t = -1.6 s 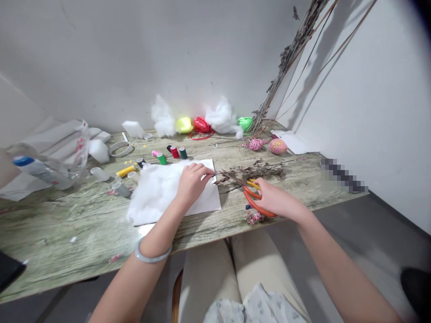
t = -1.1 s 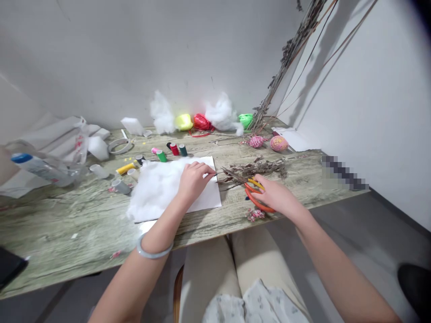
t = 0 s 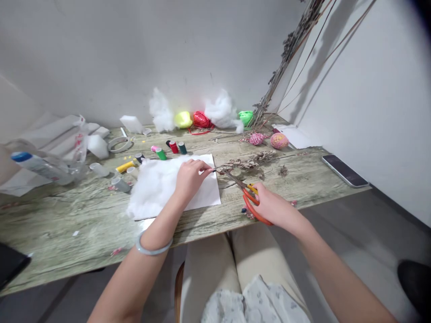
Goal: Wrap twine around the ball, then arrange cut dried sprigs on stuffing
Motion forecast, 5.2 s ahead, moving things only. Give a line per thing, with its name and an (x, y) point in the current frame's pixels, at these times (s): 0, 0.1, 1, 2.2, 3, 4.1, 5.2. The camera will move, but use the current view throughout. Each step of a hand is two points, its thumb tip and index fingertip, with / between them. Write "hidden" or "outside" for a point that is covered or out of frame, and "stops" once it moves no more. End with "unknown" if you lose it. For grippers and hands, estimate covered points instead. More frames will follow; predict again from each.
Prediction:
red and yellow handled scissors: (248, 193) (246, 192) (251, 189) (266, 184) (255, 187) (255, 182) (281, 182)
left hand: (211, 170)/(208, 172) (212, 169)/(208, 172) (213, 170)/(211, 172) (209, 168)/(209, 169) (211, 169)/(211, 173) (215, 174)/(214, 178) (209, 168)/(209, 171)
right hand: (244, 204)/(251, 195) (242, 200)/(250, 193) (248, 191)/(255, 189) (263, 190)/(275, 181) (250, 193)/(260, 185) (254, 186)/(261, 181) (276, 183)/(284, 182)

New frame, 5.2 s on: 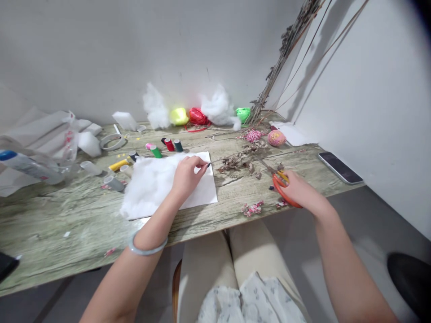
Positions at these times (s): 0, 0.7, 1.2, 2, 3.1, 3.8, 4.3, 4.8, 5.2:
red and yellow handled scissors: (277, 179) (267, 173) (283, 174) (270, 173) (260, 176) (260, 177) (260, 179) (268, 186) (279, 185)
dried plant sprig: (242, 153) (241, 144) (243, 148) (243, 156) (242, 147) (244, 152) (245, 161) (243, 149) (245, 152)
right hand: (272, 181)/(280, 180) (263, 177)/(274, 172) (274, 175)/(282, 172) (265, 176)/(276, 171) (270, 157)/(253, 173) (261, 162)/(255, 177) (258, 167)/(256, 181) (271, 172)/(258, 191) (275, 189)/(272, 194)

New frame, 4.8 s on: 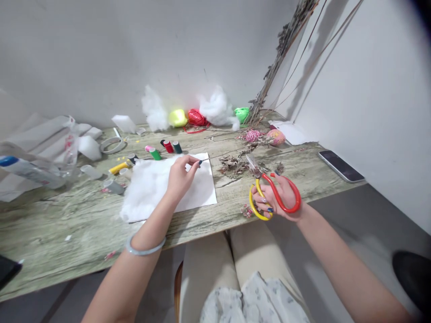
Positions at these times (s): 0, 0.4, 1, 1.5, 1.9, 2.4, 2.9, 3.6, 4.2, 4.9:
red and yellow handled scissors: (267, 187) (277, 185) (270, 177) (269, 178) (269, 175) (283, 168) (283, 171) (295, 165) (285, 170) (272, 175)
dried plant sprig: (241, 150) (243, 152) (242, 151) (243, 155) (243, 159) (240, 155) (240, 152) (237, 149) stops
left hand: (198, 163)/(199, 166) (200, 164)/(201, 165) (201, 164)/(202, 170) (205, 166)/(205, 171) (206, 168)/(206, 173) (198, 165)/(200, 169) (197, 162)/(199, 168) (193, 161)/(195, 166) (191, 158)/(193, 162) (193, 159)/(196, 165)
right hand: (269, 172)/(256, 192) (274, 189)/(271, 194) (260, 188)/(272, 179) (262, 184)/(276, 179) (266, 176)/(276, 176) (278, 171)/(288, 170) (275, 176)/(288, 171) (288, 170)/(300, 169) unknown

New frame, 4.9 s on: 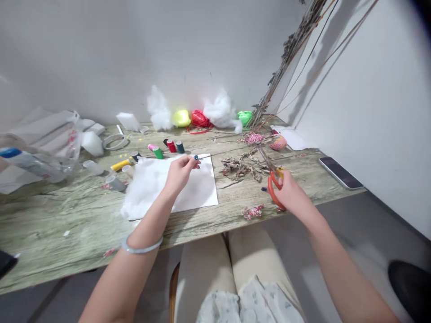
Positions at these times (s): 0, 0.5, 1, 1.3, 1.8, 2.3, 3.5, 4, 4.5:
red and yellow handled scissors: (274, 179) (273, 181) (274, 180) (273, 181) (272, 181) (274, 181) (292, 167) hidden hidden
dried plant sprig: (238, 149) (239, 151) (240, 156) (242, 159) (243, 162) (244, 163) (241, 165) (235, 153) (236, 152)
right hand: (265, 186)/(275, 176) (267, 189)/(276, 177) (268, 186)/(277, 178) (267, 186)/(276, 178) (271, 181)/(277, 181) (264, 185)/(278, 177) (282, 173)/(286, 175) unknown

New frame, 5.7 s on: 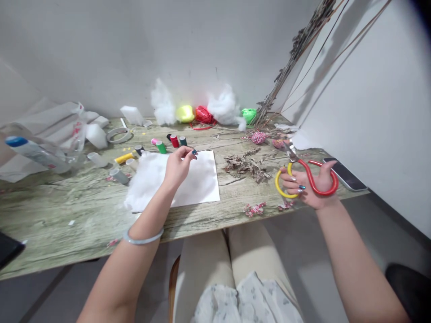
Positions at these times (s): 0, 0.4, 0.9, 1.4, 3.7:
red and yellow handled scissors: (300, 170) (303, 168) (296, 177) (304, 185) (303, 180)
dried plant sprig: (239, 147) (238, 156) (236, 147) (237, 151) (239, 151)
right hand: (334, 154)/(287, 170) (337, 152)/(290, 167) (324, 162)/(280, 182) (333, 178)/(290, 195) (297, 185)/(307, 185)

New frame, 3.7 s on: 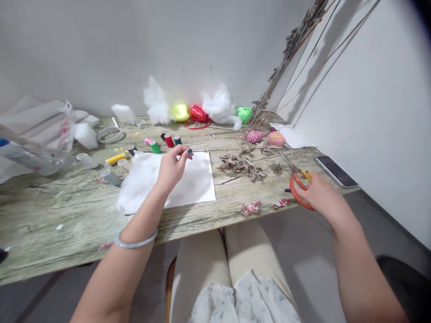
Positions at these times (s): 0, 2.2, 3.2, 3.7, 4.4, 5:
red and yellow handled scissors: (297, 179) (299, 183) hidden hidden (277, 185) (292, 178)
dried plant sprig: (234, 150) (234, 150) (232, 152) (233, 151) (235, 161) (234, 149)
right hand: (291, 183)/(301, 183) (292, 192)/(295, 181) unknown

